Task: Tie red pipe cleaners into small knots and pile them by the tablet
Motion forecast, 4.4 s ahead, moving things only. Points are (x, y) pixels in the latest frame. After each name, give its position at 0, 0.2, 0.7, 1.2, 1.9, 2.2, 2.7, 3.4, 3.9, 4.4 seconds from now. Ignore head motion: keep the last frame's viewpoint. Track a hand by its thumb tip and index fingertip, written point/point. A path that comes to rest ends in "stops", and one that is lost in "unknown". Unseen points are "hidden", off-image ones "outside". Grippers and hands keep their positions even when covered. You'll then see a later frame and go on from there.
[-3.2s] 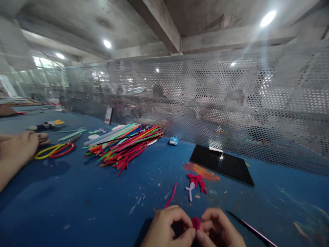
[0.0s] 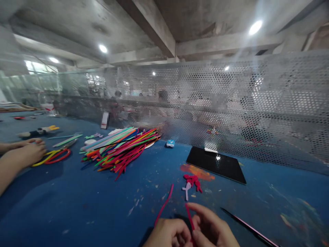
left hand: outside (191, 241)/(191, 244) (195, 242)/outside (193, 226)/(189, 234) (191, 229)/(190, 238) (191, 226)/(192, 228) (193, 223)/(191, 224) (195, 227)/(190, 229) (198, 236)/(194, 235) (198, 242)/(197, 238)

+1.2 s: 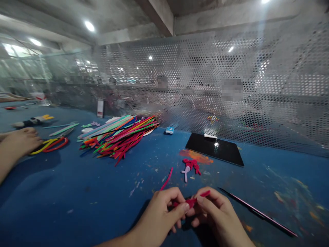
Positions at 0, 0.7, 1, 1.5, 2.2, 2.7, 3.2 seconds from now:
red pipe cleaner: (191, 202) (190, 204) (190, 204) (189, 205) (186, 207) (191, 207) (194, 203)
left hand: (189, 205)/(185, 212) (188, 207)/(186, 215) (188, 205)/(189, 207) (190, 203)/(188, 203) (191, 205)/(187, 207) (195, 213)/(191, 212) (194, 218)/(193, 215)
right hand: (197, 195)/(196, 201) (193, 202)/(191, 206) (191, 201)/(190, 209) (191, 219)/(182, 216) (188, 234)/(182, 233) (193, 207)/(194, 208) (190, 207)/(195, 211)

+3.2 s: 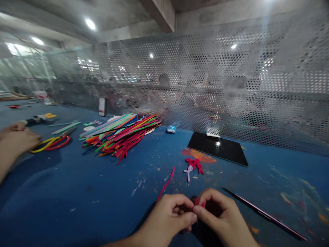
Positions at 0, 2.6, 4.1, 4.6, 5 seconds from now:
red pipe cleaner: (197, 204) (193, 218) (194, 221) (195, 210) (195, 212)
left hand: (198, 219)/(196, 215) (195, 223)/(193, 220) (199, 225)/(190, 227) (196, 208)/(192, 208) (196, 214)/(189, 214)
right hand: (193, 207)/(198, 211) (204, 222)/(200, 234) (207, 233)/(201, 244) (198, 216)/(195, 224) (194, 210)/(200, 225)

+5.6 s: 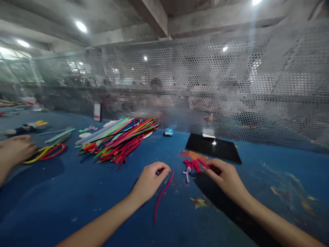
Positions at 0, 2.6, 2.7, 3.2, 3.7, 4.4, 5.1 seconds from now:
red pipe cleaner: (160, 195) (169, 209) (174, 212) (188, 208) (202, 214) (196, 181) (204, 202)
left hand: (170, 168)/(172, 174) (178, 213)/(176, 207) (183, 211)/(182, 210) (193, 205)/(188, 204) (201, 216)/(205, 216) (183, 169)/(182, 170) (203, 202)/(202, 199)
right hand: (203, 169)/(202, 171) (239, 223)/(232, 209) (214, 217)/(206, 201) (217, 202)/(207, 199) (211, 213)/(199, 198) (214, 189)/(217, 197) (213, 200)/(205, 195)

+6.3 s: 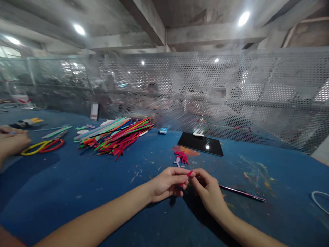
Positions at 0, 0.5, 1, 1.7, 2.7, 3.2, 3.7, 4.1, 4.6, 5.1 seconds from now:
left hand: (190, 179)/(194, 175) (188, 174)/(189, 177) (190, 176)/(185, 174) (189, 177)/(186, 174) (192, 183)/(190, 182) (191, 182)/(189, 182) (186, 185)/(188, 191) (185, 185)/(186, 193) (188, 177)/(185, 179) (185, 181)/(190, 185)

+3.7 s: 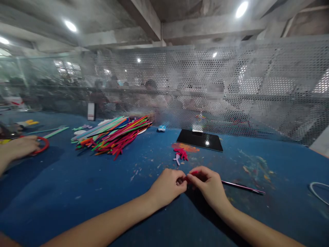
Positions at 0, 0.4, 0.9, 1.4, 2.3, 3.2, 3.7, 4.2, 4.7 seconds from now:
left hand: (185, 182)/(187, 187) (184, 182)/(186, 190) (187, 174)/(185, 176) (184, 178)/(190, 182) (189, 172)/(192, 172) (189, 174)/(187, 175) (187, 171)/(185, 171) (186, 178)/(185, 180) (187, 186)/(186, 185)
right hand: (188, 174)/(189, 175) (189, 173)/(191, 174) (191, 168)/(193, 172) (190, 176)/(190, 170) (188, 174)/(190, 174) (190, 175)/(189, 176) (191, 174)/(188, 176) (189, 179)/(189, 181) (190, 191)/(191, 195)

